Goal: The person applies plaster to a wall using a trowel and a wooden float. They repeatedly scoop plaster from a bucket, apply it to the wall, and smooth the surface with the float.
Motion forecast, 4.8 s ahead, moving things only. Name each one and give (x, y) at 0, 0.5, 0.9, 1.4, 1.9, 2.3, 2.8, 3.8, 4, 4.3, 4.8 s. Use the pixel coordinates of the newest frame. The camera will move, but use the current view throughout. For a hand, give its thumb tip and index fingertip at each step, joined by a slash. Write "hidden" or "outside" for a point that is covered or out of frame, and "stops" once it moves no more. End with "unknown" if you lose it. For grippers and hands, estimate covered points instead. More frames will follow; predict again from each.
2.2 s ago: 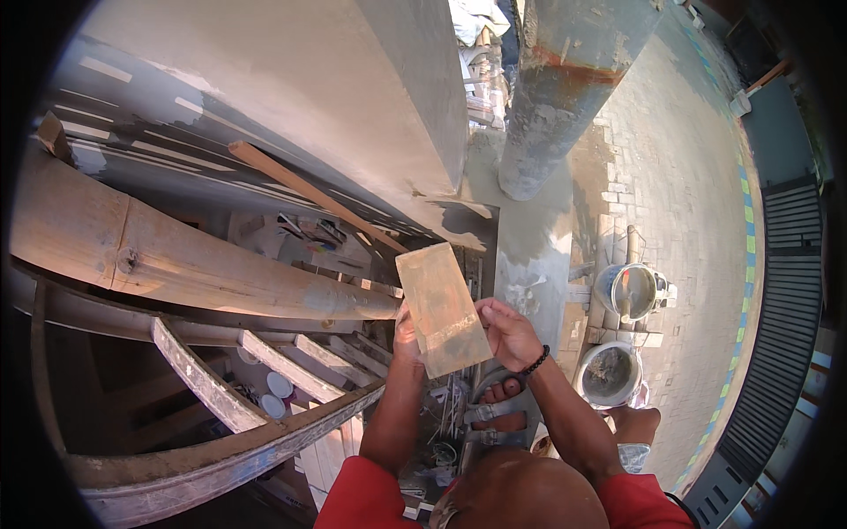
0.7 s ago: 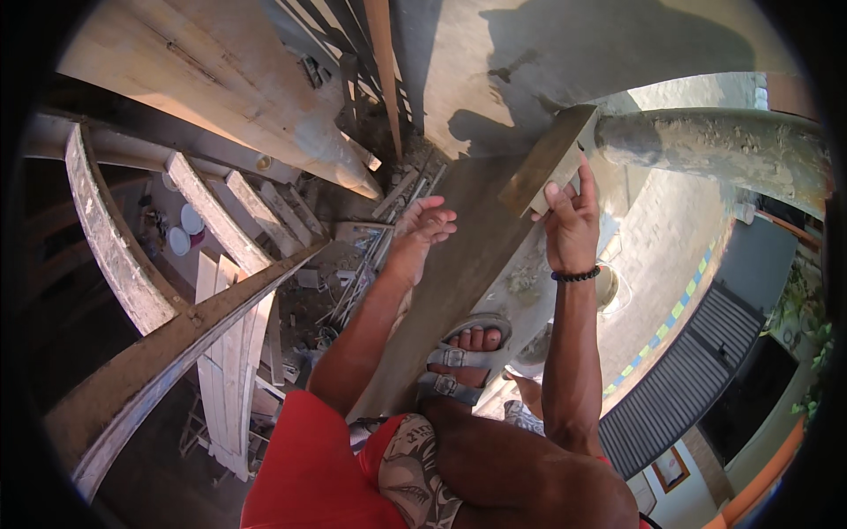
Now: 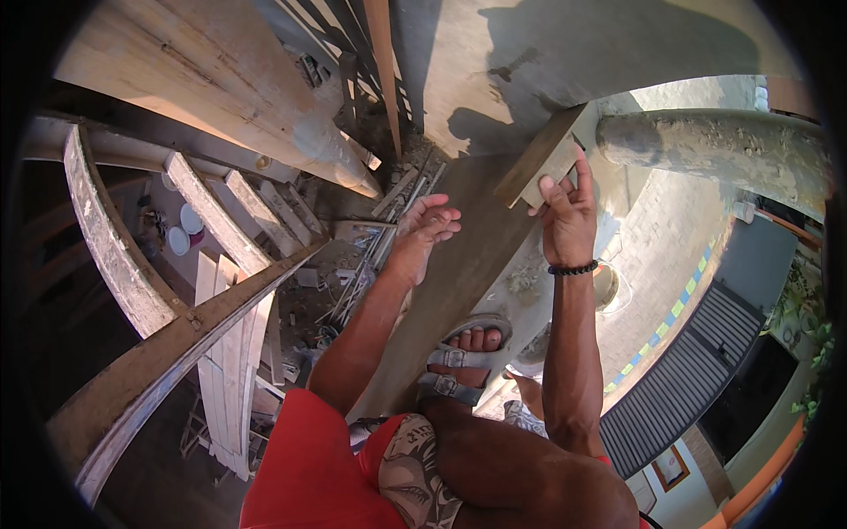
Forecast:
rectangular wooden float: (545, 157) (613, 163) (524, 246) (476, 124) (494, 81) (451, 120) (538, 242) (549, 153) (544, 153) (557, 148) (570, 203)
left hand: (448, 214)/(446, 201) (458, 209)/(458, 194) (490, 240)/(512, 209) (464, 142)/(487, 128) (486, 102)/(515, 95) (453, 126)/(445, 104) (529, 225)/(540, 191) (458, 220)/(452, 208) (459, 219)/(453, 209) (460, 219)/(456, 209) (451, 218)/(449, 209)
right hand: (547, 179)/(570, 147) (616, 200)/(638, 163) (550, 273)/(523, 248) (518, 288)/(507, 264) (564, 294)/(557, 270) (547, 293)/(542, 271) (546, 257)/(515, 229) (561, 161)/(571, 143) (560, 155)/(571, 138) (585, 152)/(596, 133) (585, 218)/(595, 189)

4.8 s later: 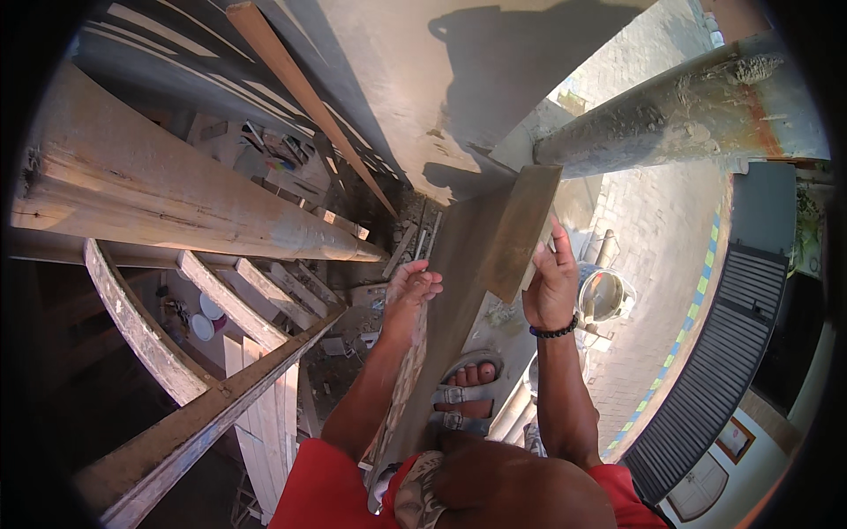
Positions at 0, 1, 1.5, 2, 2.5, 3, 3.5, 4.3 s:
rectangular wooden float: (521, 234) (558, 289) (558, 285) (583, 299) (591, 305) (558, 253) (569, 309) (542, 255)
left hand: (427, 273)/(426, 264) (523, 198)/(501, 148) (528, 180)/(494, 138) (490, 225)/(478, 206) (446, 335)/(434, 317) (483, 273)/(463, 250) (472, 260)/(467, 245) (488, 254)/(485, 237)
right hand: (536, 244)/(545, 213) (563, 311)/(587, 278) (565, 307)/(584, 276) (596, 321)/(607, 293) (591, 330)/(613, 300) (561, 278)/(578, 244) (570, 333)/(586, 300) (543, 290)/(554, 252)

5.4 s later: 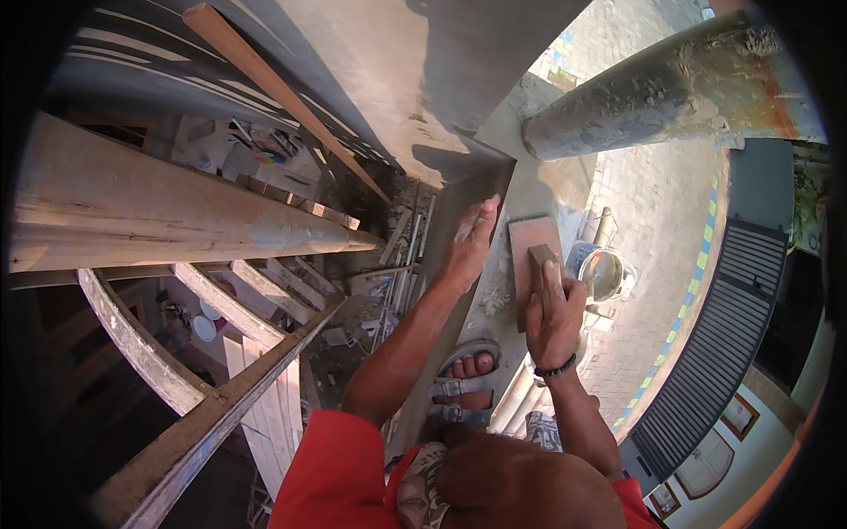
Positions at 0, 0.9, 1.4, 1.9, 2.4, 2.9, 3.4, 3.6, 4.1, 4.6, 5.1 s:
rectangular wooden float: (536, 267) (532, 240) (530, 256) (536, 282) (568, 256) (571, 220) (557, 215) (553, 208) (545, 208) (543, 303) (440, 224)
left hand: (488, 201)/(495, 198) (487, 202)/(497, 200) (488, 201)/(497, 200) (489, 202)/(494, 200) (517, 206)/(489, 186) (519, 217)/(488, 187) (521, 221)/(485, 188) (520, 222)/(485, 188) (491, 197)/(488, 185) (478, 285)/(488, 253) (445, 216)/(447, 190)
right hand: (538, 295)/(547, 257) (536, 275)/(544, 235) (534, 290)/(538, 251) (545, 308)/(551, 269) (570, 288)/(579, 248) (579, 257)/(588, 215) (559, 251)/(572, 210) (553, 241)/(565, 200) (548, 247)/(560, 205) (580, 310)/(552, 289) (533, 312)/(528, 295)

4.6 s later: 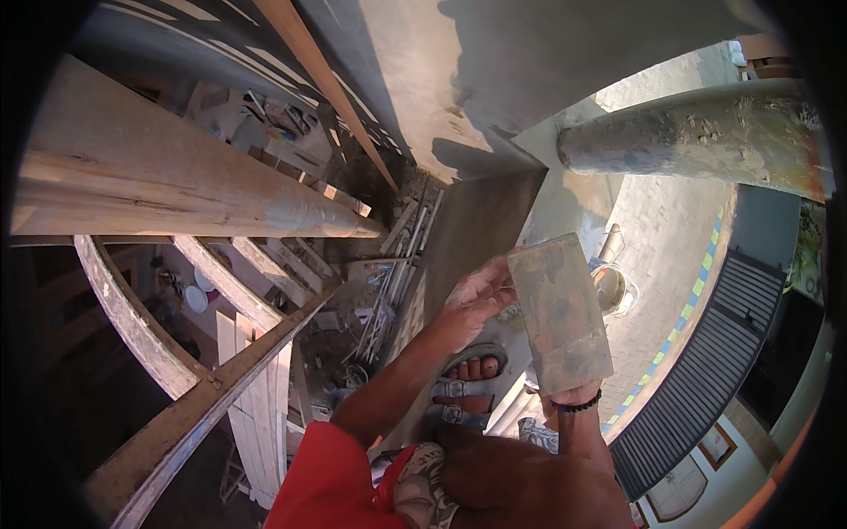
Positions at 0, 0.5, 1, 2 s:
rectangular wooden float: (560, 315) (468, 223) (494, 225) hidden
left hand: (500, 290)/(511, 258) (476, 216)/(478, 189) (506, 220)/(513, 199) unknown
right hand: (593, 326)/(569, 301) (546, 322)/(542, 304) (564, 331)/(564, 312) (774, 356)/(779, 335)

